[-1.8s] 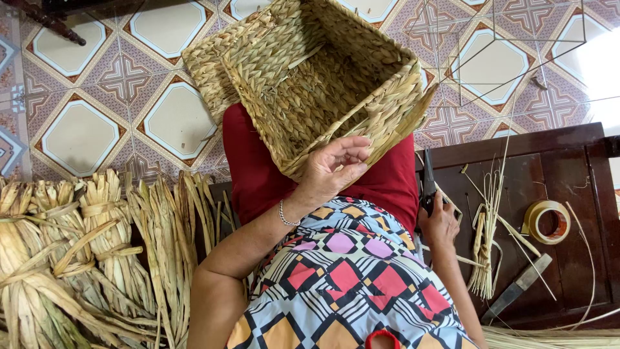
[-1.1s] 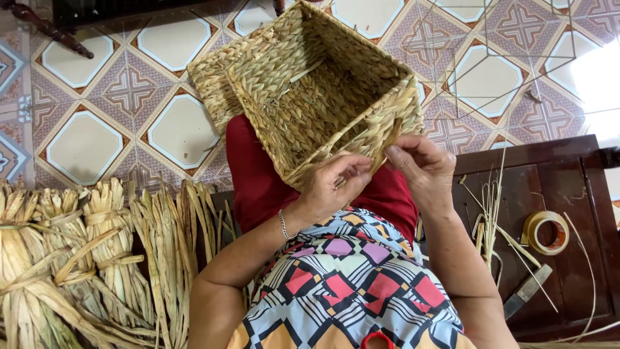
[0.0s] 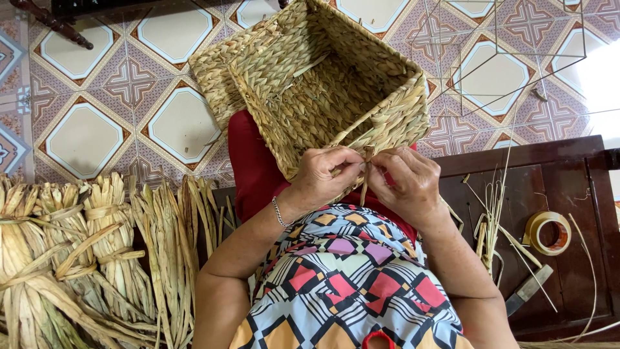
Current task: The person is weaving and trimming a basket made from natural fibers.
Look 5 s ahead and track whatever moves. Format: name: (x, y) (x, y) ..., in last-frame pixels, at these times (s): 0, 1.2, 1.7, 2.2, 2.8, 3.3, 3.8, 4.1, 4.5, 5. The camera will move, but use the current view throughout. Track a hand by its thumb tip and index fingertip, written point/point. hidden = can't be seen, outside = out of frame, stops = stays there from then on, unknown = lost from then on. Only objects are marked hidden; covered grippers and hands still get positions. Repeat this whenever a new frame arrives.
square woven basket: (327, 92) (327, 92) (327, 92) (327, 92) (327, 92) (327, 92) (338, 102) (341, 105) (346, 108) (348, 106)
dried fiber strip: (366, 173) (370, 166) (384, 152) (458, 130) (424, 156) (375, 164) (393, 130) (392, 137) (388, 135) (389, 128)
dried fiber strip: hidden hidden (360, 161) (301, 170) (324, 175) (336, 158) (305, 152) (326, 130) (352, 104) (381, 74)
left hand: (362, 164)/(361, 163) (363, 166)/(364, 161) (360, 168)/(359, 167) (277, 122)/(288, 124) (346, 160)/(354, 166) (362, 166)/(364, 164) (353, 97)/(347, 86) (384, 136)/(373, 122) (380, 122)/(372, 117) (380, 122)/(372, 118)
right hand: (374, 163)/(378, 162) (377, 165)/(373, 160) (391, 144)/(389, 146) (481, 124)/(482, 128) (455, 151)/(462, 145) (443, 161)/(437, 135) (406, 145)/(405, 140) (401, 143)/(403, 139) (396, 140)/(401, 136) (398, 135)/(400, 130)

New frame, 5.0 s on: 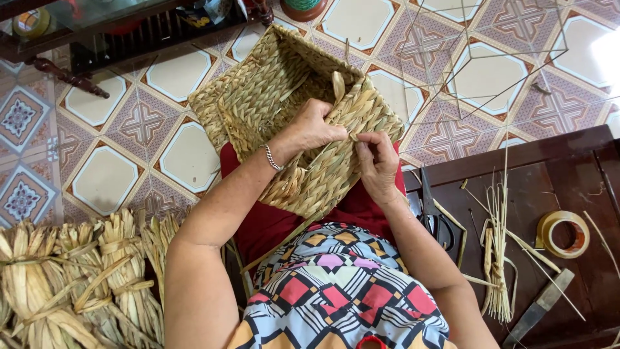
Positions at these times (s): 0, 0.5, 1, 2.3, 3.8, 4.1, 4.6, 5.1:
square woven basket: (308, 120) (313, 119) (309, 118) (297, 112) (287, 109) stops
dried fiber strip: (353, 137) (350, 133) (345, 130) (340, 123) (334, 145) (320, 132) (340, 140) (335, 131)
dried fiber strip: (338, 87) (339, 90) (331, 91) (331, 106) (304, 109) (307, 122) (312, 110) (306, 110)
left hand: (343, 132)/(338, 129) (343, 135)/(342, 128) (340, 133)/(344, 127) (339, 124)/(343, 120) (320, 143)/(323, 124) (323, 143)/(319, 123) (316, 124)/(324, 111) (317, 132)/(321, 122)
right hand: (361, 143)/(361, 138) (358, 139)/(359, 127) (350, 143)/(347, 128) (351, 129)/(353, 133) (341, 161)/(348, 168) (326, 141)/(338, 153) (352, 154)/(351, 163) (339, 154)/(319, 140)

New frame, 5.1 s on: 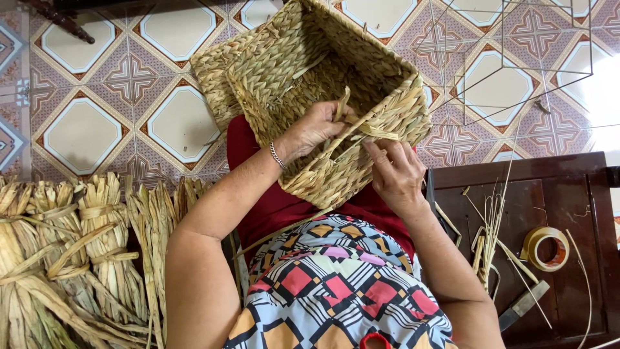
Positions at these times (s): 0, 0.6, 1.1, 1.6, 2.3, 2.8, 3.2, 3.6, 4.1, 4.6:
dried fiber strip: (374, 131) (371, 130) (372, 128) (371, 129) (364, 139) (367, 162) (366, 168) (367, 168) (363, 173) (348, 175)
dried fiber strip: (342, 105) (344, 104) (348, 109) (353, 112) (355, 113) (350, 113) (352, 118) (352, 122) (348, 123) (348, 128)
left hand: (349, 128)/(354, 119) (355, 131)/(357, 123) (355, 134)/(360, 127) (358, 139)/(362, 130) (349, 131)/(356, 125) (356, 138)/(360, 131) (361, 154)/(359, 141) (362, 154)/(355, 143) (360, 153)/(356, 140) (353, 164)/(366, 138)
right hand: (379, 156)/(366, 139) (376, 152)/(365, 142) (374, 157)/(369, 144) (361, 147)/(374, 142) (372, 147)/(375, 151) (378, 187)/(385, 188) (378, 196)/(380, 189) (365, 169)/(364, 179) (364, 192)/(367, 200) (348, 183)/(355, 182)

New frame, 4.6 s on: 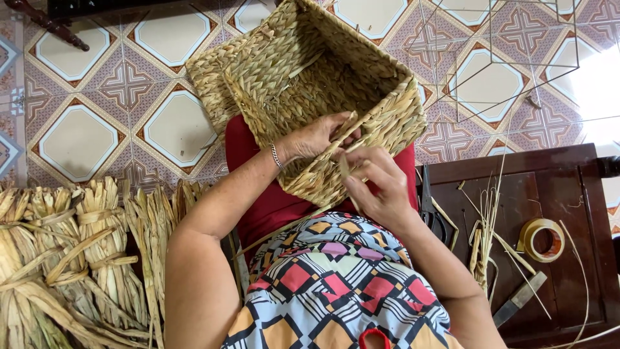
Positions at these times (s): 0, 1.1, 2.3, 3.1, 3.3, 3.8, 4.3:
dried fiber strip: (345, 170) (343, 104) (348, 109) (353, 120) (355, 121) (356, 122) (358, 125)
dried fiber strip: (344, 124) (313, 77) (324, 85) (343, 90) (346, 95) (350, 99) (350, 99)
left hand: (350, 160)/(362, 134) (330, 84)/(315, 66) (334, 103)/(330, 115) (353, 124)/(352, 120) (356, 132)/(358, 122) (359, 131)/(354, 129) (359, 135)/(360, 127)
right hand: (345, 177)/(352, 176) (367, 155)/(365, 134) (368, 156)/(368, 136) (368, 157)/(369, 138) (369, 156)/(369, 137) (370, 157)/(370, 138) (365, 147)/(375, 139)

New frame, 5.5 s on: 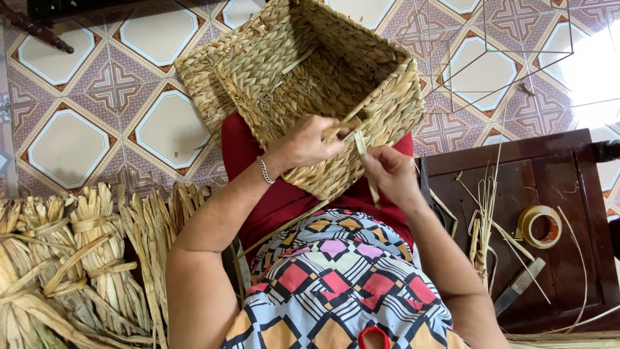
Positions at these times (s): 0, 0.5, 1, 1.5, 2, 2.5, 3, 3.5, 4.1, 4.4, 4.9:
square woven basket: (319, 94) (322, 89) (332, 86) (330, 79) (334, 79) stops
dried fiber strip: (365, 160) (371, 133) (349, 138) (354, 130) (357, 111) (355, 100) (364, 106) (369, 116) (371, 116) (369, 114) (381, 147)
dried fiber strip: (339, 128) (351, 99) (334, 85) (341, 96) (320, 69) (329, 88) (341, 78) (357, 93) (358, 90) (357, 80) (340, 81)
left hand: (340, 153)/(341, 131) (353, 119)/(358, 109) (342, 111)/(352, 107) (352, 129)/(366, 108) (338, 81)/(346, 88) (343, 102)/(345, 99) (356, 105)/(359, 102) (362, 126)/(361, 123) (361, 125)/(365, 122) (367, 125)/(369, 114) (357, 118)/(363, 110)
right hand: (365, 161)/(364, 159) (374, 143)/(379, 149) (373, 126)/(376, 116) (367, 118)/(372, 111) (392, 122)/(394, 113) (380, 137)/(380, 123) (383, 139)/(378, 124) (385, 143)/(378, 127) (384, 140)/(383, 127) (375, 130)/(386, 123) (401, 169)/(403, 171)

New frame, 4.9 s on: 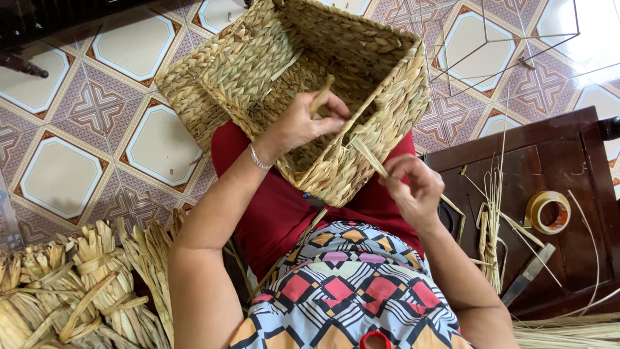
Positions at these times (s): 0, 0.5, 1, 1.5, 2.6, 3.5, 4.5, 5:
dried fiber strip: (369, 157) (357, 198) (339, 148) (339, 124) (345, 124) (340, 128) (345, 133) (354, 147)
dried fiber strip: (321, 97) (289, 126) (343, 181) (310, 112) (332, 103) (331, 100) (339, 105) (326, 99)
left hand: (342, 131)/(347, 122) (353, 171)/(356, 165) (347, 151)/(341, 153) (325, 131)/(337, 115) (328, 122)/(327, 120) (339, 137)/(345, 126) (333, 136)/(341, 129) (333, 137)/(341, 121)
right hand: (391, 178)/(393, 180) (375, 191)/(377, 187) (364, 148)/(360, 134) (346, 153)/(349, 130) (354, 160)/(354, 144) (354, 162)/(354, 143) (355, 156)/(358, 140) (367, 153)/(370, 157)

